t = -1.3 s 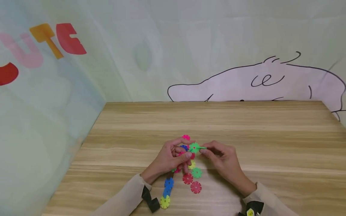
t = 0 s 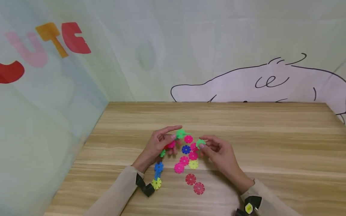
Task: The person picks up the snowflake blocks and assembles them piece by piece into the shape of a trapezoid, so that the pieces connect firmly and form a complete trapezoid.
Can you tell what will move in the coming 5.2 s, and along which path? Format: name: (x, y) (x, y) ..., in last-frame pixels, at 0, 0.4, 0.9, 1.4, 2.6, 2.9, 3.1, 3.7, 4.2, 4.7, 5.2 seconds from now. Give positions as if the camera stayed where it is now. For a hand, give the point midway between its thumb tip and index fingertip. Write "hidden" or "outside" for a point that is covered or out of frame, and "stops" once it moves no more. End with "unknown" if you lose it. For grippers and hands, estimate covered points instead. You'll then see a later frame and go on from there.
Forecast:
multicolored snowflake block chain: (164, 152) (164, 153) (165, 154) (167, 156) (164, 162) (163, 162) (163, 162) (163, 164) (162, 162) (161, 162) (161, 166)
green snowflake block: (201, 143) (198, 138) (198, 137) (196, 138) (185, 138) (185, 138) (185, 139) (187, 143) (186, 143) stops
pink snowflake block: (194, 147) (194, 147) (194, 147) (194, 147) (195, 147) (197, 146) (199, 141) (195, 142) (194, 143) (193, 145) (190, 142)
left hand: (172, 131) (174, 133) (174, 133) (177, 135) (174, 136) (175, 136) (175, 136) (177, 140) (177, 143) (177, 143) (178, 140)
right hand: (193, 142) (191, 136) (191, 134) (190, 136) (187, 141) (188, 141) (190, 139) (188, 143) (187, 144) (186, 146) (184, 142)

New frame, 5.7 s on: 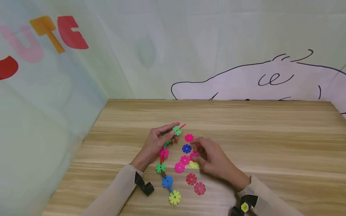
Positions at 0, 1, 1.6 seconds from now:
pink snowflake block: (182, 127) (187, 130) (186, 133)
pink snowflake block: (194, 157) (193, 128) (192, 130)
left hand: (171, 127) (174, 129) (175, 133)
right hand: (185, 150) (187, 126) (185, 128)

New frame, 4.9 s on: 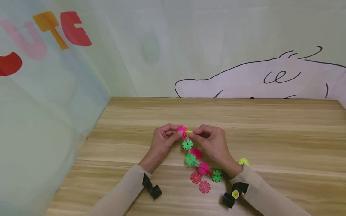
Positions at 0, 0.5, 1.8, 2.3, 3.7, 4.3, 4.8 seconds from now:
multicolored snowflake block chain: (202, 167) (207, 166) (210, 165) (217, 160) (203, 163) (204, 162) (206, 158)
green snowflake block: (187, 144) (187, 146) (189, 147) (194, 146) (181, 147) (183, 146) (184, 144)
pink snowflake block: (182, 131) (179, 134) (181, 135) (185, 137) (172, 135) stops
yellow snowflake block: (189, 132) (186, 136) (188, 137) (191, 135) (180, 137) (182, 136) (183, 134)
dark blue snowflake block: (189, 144) (189, 144) (189, 144) (189, 144) (194, 141) (198, 139) (196, 132)
right hand: (183, 135) (185, 131) (190, 136) (191, 136) (186, 136) (190, 135) (189, 133)

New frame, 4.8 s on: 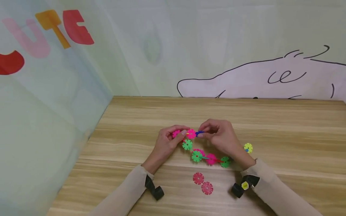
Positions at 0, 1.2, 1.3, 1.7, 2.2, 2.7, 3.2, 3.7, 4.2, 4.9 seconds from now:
multicolored snowflake block chain: (209, 159) (202, 154) (202, 153) (205, 150) (204, 154) (203, 158) stops
green snowflake block: (187, 145) (189, 145) (190, 145) (190, 146) (190, 150) (190, 151) (190, 153) stops
pink snowflake block: (177, 134) (177, 138) (175, 138) (178, 144) (180, 148) (181, 149) stops
yellow snowflake block: (185, 134) hidden hidden (185, 138) hidden hidden hidden (185, 149) stops
pink snowflake block: (191, 134) (190, 135) (189, 134) (189, 135) (190, 139) (190, 141) stops
dark blue snowflake block: (199, 133) (197, 133) (197, 131) (196, 132) (196, 136) (198, 139) stops
red snowflake block: (207, 188) (207, 188) (207, 188) (208, 188) (211, 173) (212, 139) (207, 137) (203, 139) stops
left hand: (182, 130) (183, 131) (183, 131) (183, 132) (183, 136) (184, 138) stops
right hand: (192, 133) (196, 140) (200, 153) (195, 183) (200, 171) (204, 138) (199, 135) (195, 137) (196, 138) (193, 173)

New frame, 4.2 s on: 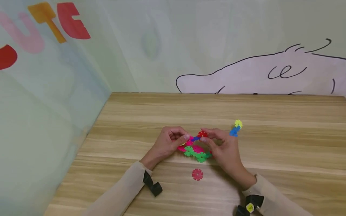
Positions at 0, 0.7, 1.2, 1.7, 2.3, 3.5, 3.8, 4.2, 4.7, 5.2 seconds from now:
multicolored snowflake block chain: (202, 157) (203, 157) (202, 157) (202, 157) (201, 159) (200, 163) (191, 174) (184, 182) (182, 177) (182, 175)
green snowflake block: (189, 151) (189, 151) (188, 152) (189, 152) (189, 152) (188, 157) (180, 163) (171, 174) (168, 168) (168, 167)
pink snowflake block: hidden hidden hidden hidden hidden hidden (173, 157) (165, 170) (162, 165) (161, 163)
pink snowflake block: (182, 149) (181, 148) (180, 148) (181, 147) (180, 148) (181, 152) (172, 158) (159, 167) (157, 161) (155, 160)
yellow snowflake block: (184, 145) (184, 144) (183, 144) (184, 144) (184, 144) (184, 148) (176, 154) (165, 163) (162, 158) (161, 157)
pink snowflake block: (189, 142) (189, 140) (189, 141) (190, 141) (190, 141) (190, 147) (184, 152) (172, 162) (168, 155) (168, 154)
dark blue snowflake block: (196, 139) (197, 138) (196, 138) (196, 138) (197, 139) (197, 145) (191, 149) (178, 158) (174, 151) (174, 149)
red snowflake block: (202, 136) (203, 136) (203, 136) (203, 136) (203, 136) (204, 143) (198, 146) (186, 156) (181, 148) (181, 147)
red snowflake block: (197, 174) (197, 174) (197, 174) (202, 171) (221, 140) (211, 141) (206, 144) (192, 151) (187, 143) (187, 141)
left hand: (184, 137) (184, 136) (184, 136) (184, 136) (184, 136) (186, 142) (184, 146) (183, 151) (178, 142) (180, 139)
right hand: (194, 135) (192, 170) (189, 172) (192, 168) (214, 141) (210, 138) (201, 144) (194, 145) (192, 146) (194, 144)

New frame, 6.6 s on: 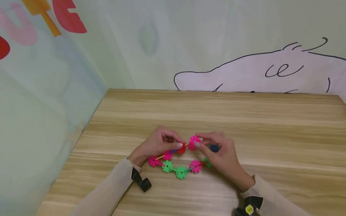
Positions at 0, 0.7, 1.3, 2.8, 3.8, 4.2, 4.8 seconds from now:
multicolored snowflake block chain: (182, 173) (183, 173) (179, 165) (181, 170) (183, 168) (181, 170) (179, 179)
green snowflake block: (168, 166) (168, 167) (166, 159) (167, 164) (168, 164) (165, 167) (165, 174)
pink snowflake block: (161, 163) (160, 165) (159, 157) (160, 161) (161, 163) (158, 166) (157, 171)
pink snowflake block: (154, 161) (154, 163) (152, 155) (153, 160) (154, 162) (151, 165) (150, 169)
yellow snowflake block: (160, 157) (160, 158) (158, 149) (160, 155) (160, 157) (156, 160) (156, 163)
pink snowflake block: (168, 155) (167, 156) (165, 146) (167, 154) (167, 154) (164, 157) (163, 160)
dark blue snowflake block: (174, 151) (173, 151) (170, 140) (173, 148) (173, 148) (170, 150) (169, 155)
red snowflake block: (181, 149) (180, 149) (176, 137) (180, 147) (180, 147) (177, 149) (176, 152)
red snowflake block: (187, 145) (186, 144) (181, 131) (186, 142) (186, 143) (183, 144) (182, 146)
pink snowflake block: (195, 141) (193, 141) (187, 128) (192, 140) (193, 140) (189, 141) (188, 143)
pink snowflake block: (192, 147) (192, 147) (192, 146) (201, 136) (200, 137) (196, 137) (195, 139)
left hand: (177, 145) (177, 143) (173, 131) (180, 138) (181, 136) (182, 136) (182, 140)
right hand: (189, 141) (190, 139) (187, 142) (194, 136) (206, 127) (211, 129) (203, 131)

